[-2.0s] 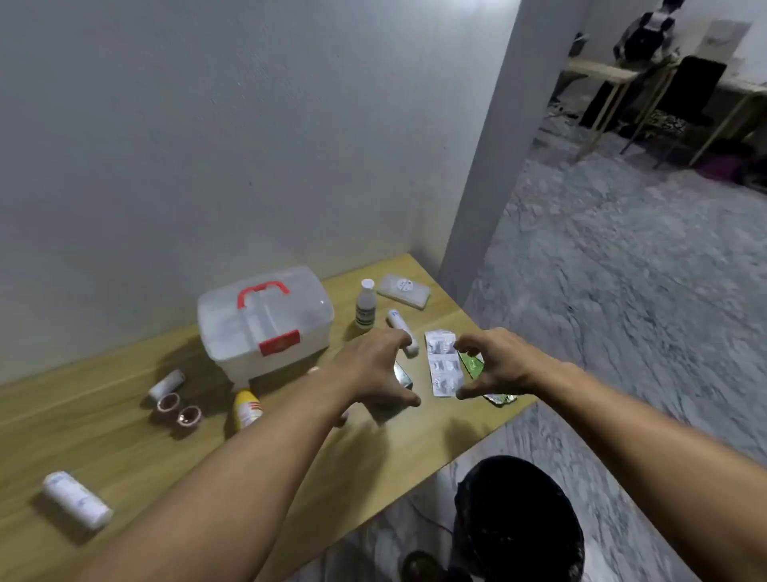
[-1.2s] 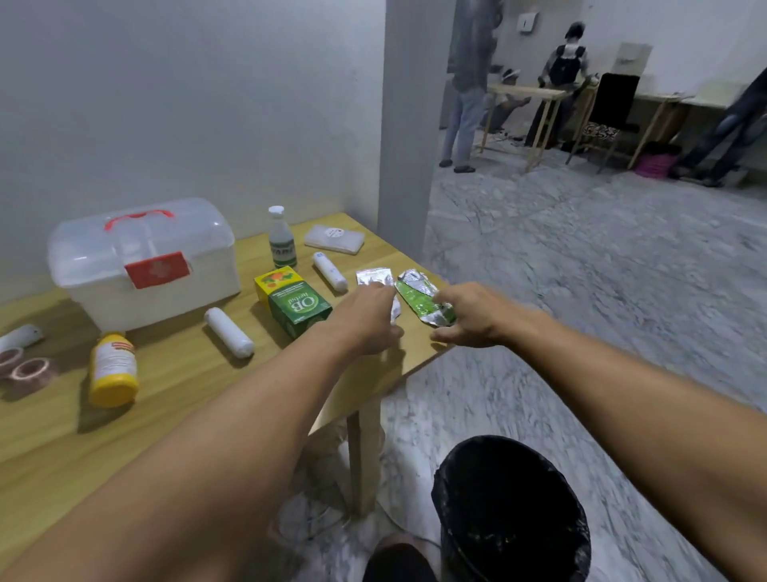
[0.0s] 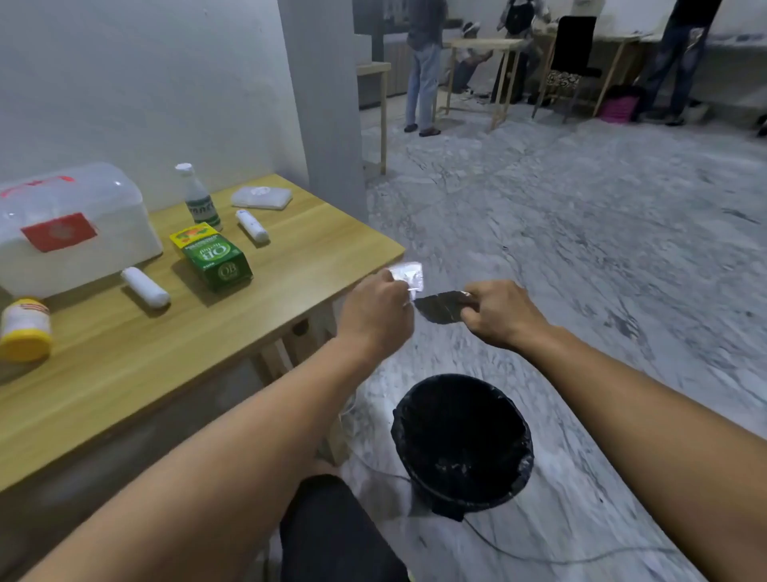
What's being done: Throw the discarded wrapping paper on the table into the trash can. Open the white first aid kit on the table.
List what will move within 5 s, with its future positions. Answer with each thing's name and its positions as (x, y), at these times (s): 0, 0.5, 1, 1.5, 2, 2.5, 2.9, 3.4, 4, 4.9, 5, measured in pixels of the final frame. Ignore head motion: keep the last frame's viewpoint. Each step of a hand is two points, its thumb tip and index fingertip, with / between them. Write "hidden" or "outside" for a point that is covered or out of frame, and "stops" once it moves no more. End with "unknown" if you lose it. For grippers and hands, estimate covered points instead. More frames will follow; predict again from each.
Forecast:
silver foil wrapper: (407, 277) (443, 393) (443, 438) hidden hidden hidden hidden hidden hidden hidden hidden
green foil wrapper: (441, 307) (478, 410) (453, 465) (453, 465) (453, 465) hidden hidden hidden hidden hidden hidden
white first aid kit with hinged lid: (62, 230) (62, 230) (62, 230) (62, 230) (62, 230) (62, 230) (62, 230) (72, 224) (71, 228) (44, 232) (43, 233)
left hand: (400, 298)/(396, 306) (420, 390)/(424, 400) (455, 410)/(445, 406) (452, 366)/(433, 346) (318, 275)/(303, 262) (55, 293)/(40, 284) outside (34, 217)/outside (33, 216)/outside (8, 227)/outside (7, 228)/outside
right hand: (469, 309)/(476, 315) (495, 408)/(495, 409) (476, 418)/(488, 415) (466, 355)/(473, 343) (350, 256)/(355, 238) (138, 274)/(147, 259) (87, 240)/(93, 233) (104, 244)/(88, 221) (96, 235)/(70, 215) (39, 235)/(39, 224) (36, 235)/(39, 224)

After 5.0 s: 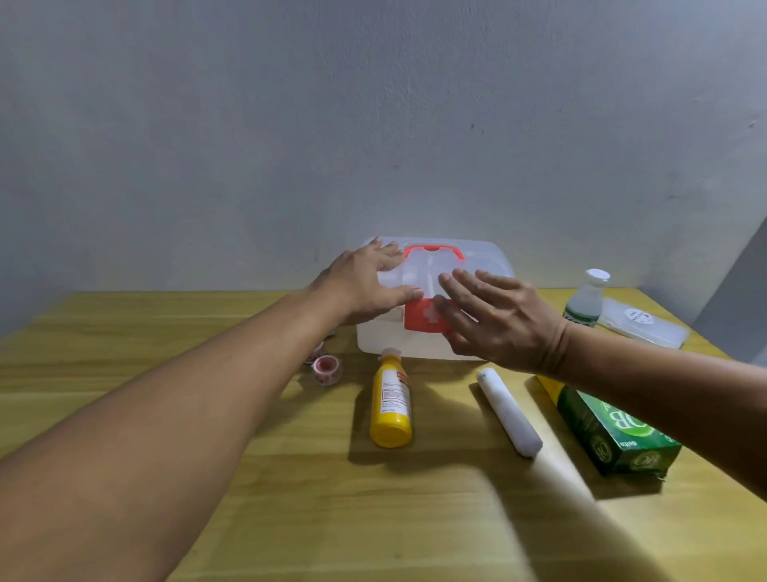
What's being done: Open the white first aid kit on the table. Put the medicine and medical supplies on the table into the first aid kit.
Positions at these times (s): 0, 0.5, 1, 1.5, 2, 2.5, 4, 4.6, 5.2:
white first aid kit with hinged lid: (429, 295) (429, 295) (437, 277) (433, 269) stops
green and yellow medicine box: (611, 426) (611, 426) (611, 426) (611, 426) (611, 426) (628, 370) (451, 299) stops
flat white gauze packet: (642, 324) (642, 324) (642, 324) (642, 324) (642, 324) (642, 324) (642, 324) (626, 318) (546, 209)
left hand: (422, 289)/(402, 247) (383, 257)/(360, 221) (404, 264)/(384, 246) (418, 288)/(383, 255) (422, 284)/(394, 251) (438, 284)/(430, 258) (434, 284)/(405, 257) stops
right hand: (444, 308)/(448, 296) (464, 278)/(456, 272) (465, 160)/(461, 158) (456, 167)/(442, 150) (575, 374)/(611, 362) (637, 408)/(657, 372) (539, 238)/(541, 233) (650, 334)/(645, 319) (577, 226)/(560, 200)

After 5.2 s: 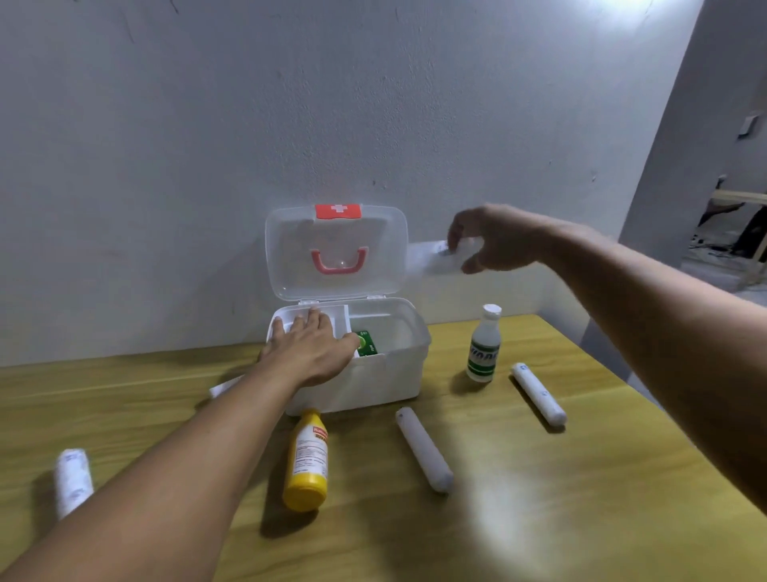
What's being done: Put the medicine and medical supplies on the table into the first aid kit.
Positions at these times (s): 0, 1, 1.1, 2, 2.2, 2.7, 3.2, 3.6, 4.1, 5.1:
flat white gauze packet: (439, 256) (361, 325) (356, 333) hidden hidden hidden hidden hidden hidden hidden
white bottle with green label: (484, 344) (484, 344) (484, 344) (379, 326) (373, 334) stops
yellow bottle: (308, 462) (308, 462) (308, 462) (308, 462) (308, 462) (308, 462) (304, 463) (351, 454) (423, 294) (394, 330)
left hand: (350, 332)/(323, 306) (350, 331)/(323, 306) (349, 332)/(322, 305) (336, 338)/(319, 307) (335, 338)/(319, 306) (320, 307)/(315, 311) (308, 329)/(312, 315) (312, 329)/(312, 300) (310, 330)/(314, 298) (326, 329)/(328, 302)
right hand: (465, 269)/(451, 247) (364, 324)/(369, 307) (405, 298)/(402, 291) (379, 306)/(374, 283) (365, 337)/(360, 313) (371, 333)/(362, 296) (286, 448)/(329, 455) (323, 451)/(357, 437) (412, 298)/(421, 276) (415, 317)/(412, 291)

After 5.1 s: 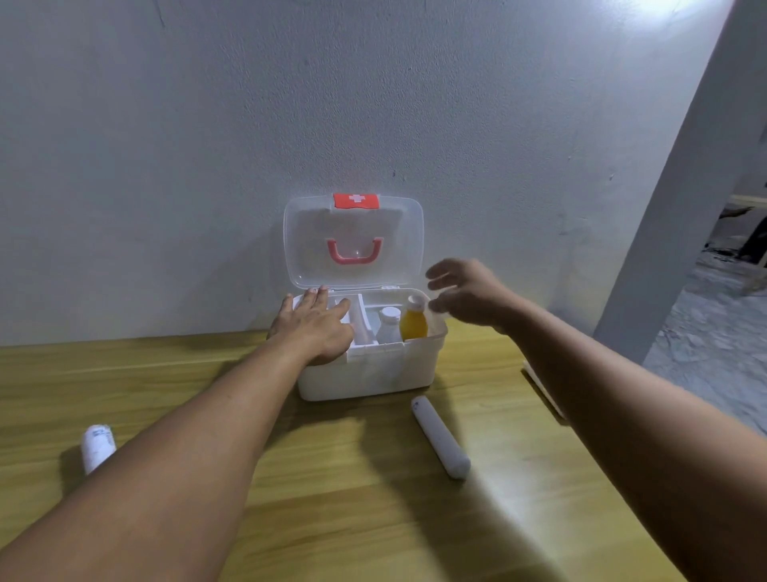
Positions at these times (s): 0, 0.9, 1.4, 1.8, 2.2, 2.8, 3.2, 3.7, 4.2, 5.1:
long white bandage roll: (440, 437) (440, 437) (450, 438) (430, 292) (418, 303) (416, 332) hidden hidden hidden hidden
long white bandage roll: (543, 391) (470, 432) (469, 431) (443, 280) (432, 290) (428, 331) hidden hidden hidden hidden
red and white tape roll: hidden hidden hidden hidden hidden hidden hidden (260, 415) (262, 411) (334, 327)
left hand: (344, 318)/(345, 291) (361, 310)/(355, 295) (360, 312)/(354, 296) (359, 311)/(354, 295) (358, 310)/(354, 293) (360, 312)/(354, 294) (332, 274)/(350, 282) (240, 376)/(237, 361) (277, 429)/(266, 404) (344, 337)/(338, 319)
right hand: (433, 308)/(429, 282) (455, 409)/(432, 391) (416, 397)/(414, 384) (423, 266)/(440, 247) (410, 276)/(429, 262) (439, 321)/(422, 308) (383, 316)/(383, 285) (380, 325)/(383, 292) stops

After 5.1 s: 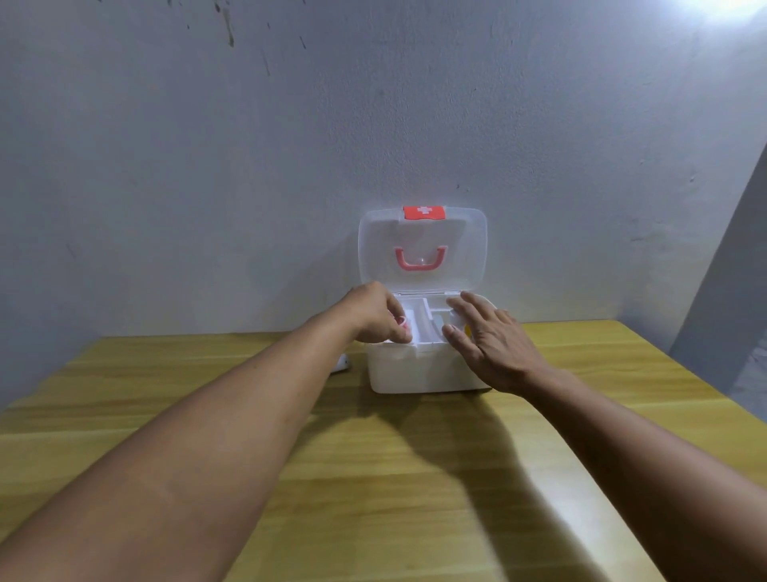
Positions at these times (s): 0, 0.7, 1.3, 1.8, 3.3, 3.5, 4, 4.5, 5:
white bandage roll with blue print: (223, 424) (223, 424) (223, 424) hidden (199, 459) (238, 403) (338, 353) (366, 284) (392, 271)
small white gauze roll: (340, 362) (340, 362) (340, 362) (340, 362) (340, 362) (340, 362) (355, 329) (369, 297) (390, 311)
red and white tape roll: hidden hidden (393, 333) hidden (377, 331) stops
left hand: (413, 336)/(406, 320) (408, 330)/(402, 326) (398, 332)/(400, 327) (408, 328)/(396, 331) (231, 443)/(224, 442) (259, 382)/(240, 396) (354, 343)/(336, 352) (370, 298)/(361, 287) (402, 281)/(388, 286)

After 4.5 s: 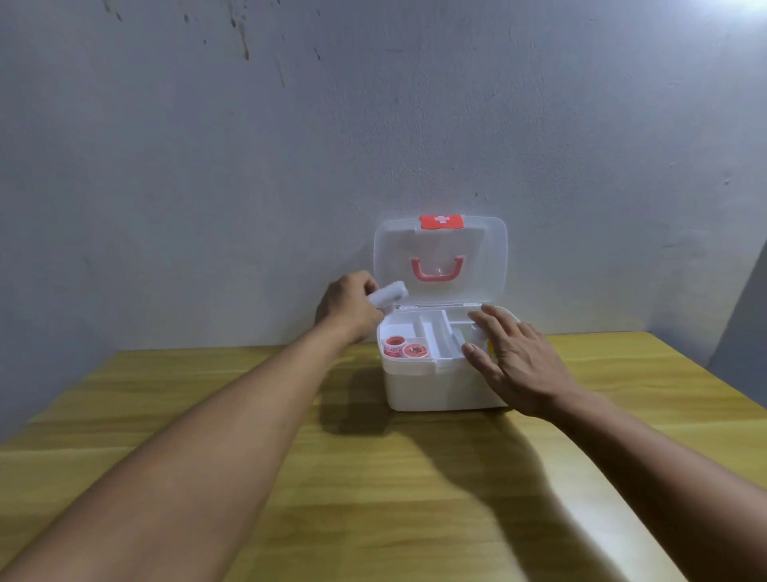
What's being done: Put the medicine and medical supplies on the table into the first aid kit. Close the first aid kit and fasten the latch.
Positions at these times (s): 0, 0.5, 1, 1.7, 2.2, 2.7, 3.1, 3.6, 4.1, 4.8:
white first aid kit with hinged lid: (443, 316) (443, 316) (443, 316) (450, 316) (456, 338) (456, 353) stops
white bandage roll with blue print: (383, 296) (409, 283) (442, 338) (441, 336) (441, 336) hidden hidden hidden hidden hidden
small white gauze roll: (386, 310) (408, 323) (408, 323) (408, 323) (408, 323) hidden hidden hidden hidden hidden
left hand: (387, 310)/(377, 299) (419, 292)/(405, 297) (436, 314)/(432, 308) (407, 251)/(400, 219) (411, 285)/(410, 262) (446, 352)/(427, 302) (458, 370)/(432, 306) (461, 374)/(431, 309) (460, 377)/(430, 309) (436, 383)/(430, 309)
right hand: (466, 342)/(470, 311) (465, 341)/(470, 309) (470, 341)/(472, 309) (486, 284)/(502, 251) (480, 297)/(464, 262) (479, 380)/(475, 305) (476, 364)/(479, 301) (476, 375)/(479, 303) (474, 378)/(479, 305) (493, 375)/(480, 305)

